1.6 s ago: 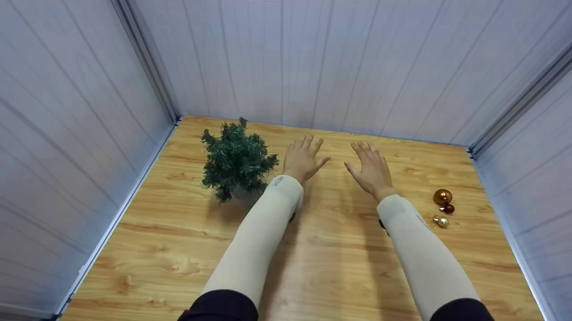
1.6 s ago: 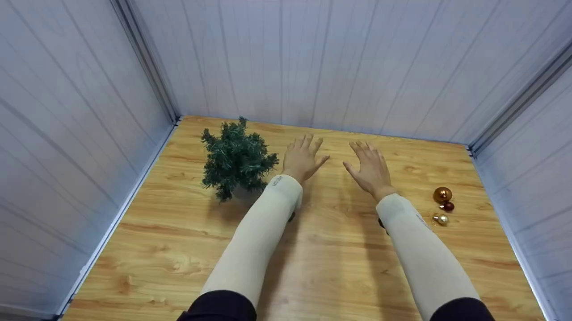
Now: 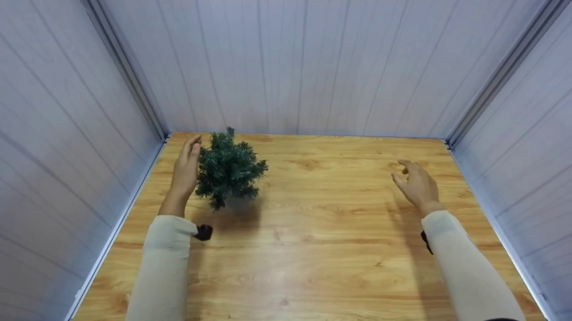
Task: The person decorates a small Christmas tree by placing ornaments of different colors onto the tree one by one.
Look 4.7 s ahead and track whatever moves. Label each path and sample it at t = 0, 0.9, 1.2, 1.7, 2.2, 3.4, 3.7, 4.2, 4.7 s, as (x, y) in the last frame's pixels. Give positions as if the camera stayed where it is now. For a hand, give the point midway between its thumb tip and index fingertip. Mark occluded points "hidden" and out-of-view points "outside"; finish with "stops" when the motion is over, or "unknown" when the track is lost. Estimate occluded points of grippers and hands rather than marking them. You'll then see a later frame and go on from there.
small pale gold ball ornament: hidden (426, 210) (426, 210) (429, 209) (434, 210) (419, 211) (418, 210) (413, 203) (407, 192)

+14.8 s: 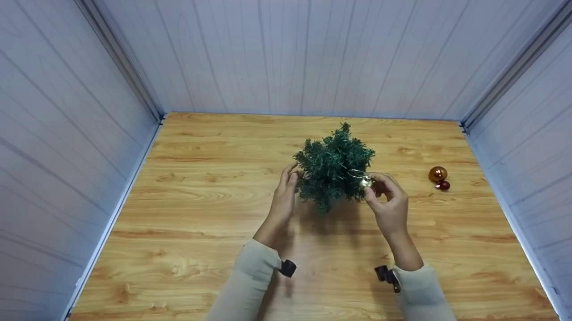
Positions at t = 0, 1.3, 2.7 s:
small pale gold ball ornament: (366, 183) (355, 186) (344, 191)
left hand: (294, 165) (335, 175) (347, 168)
right hand: (363, 179) (353, 183) (343, 189)

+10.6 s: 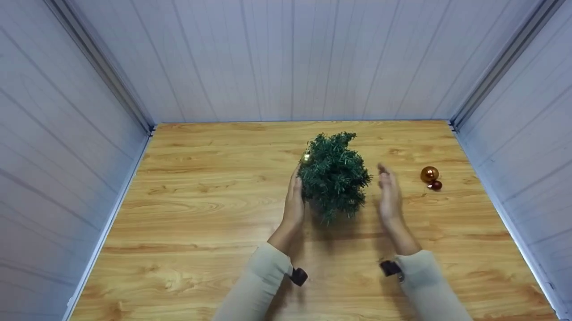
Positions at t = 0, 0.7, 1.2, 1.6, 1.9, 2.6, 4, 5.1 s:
small dark red ball ornament: (436, 185) (436, 185) (435, 185) (435, 186) (436, 186) (439, 192) (434, 194) (422, 197)

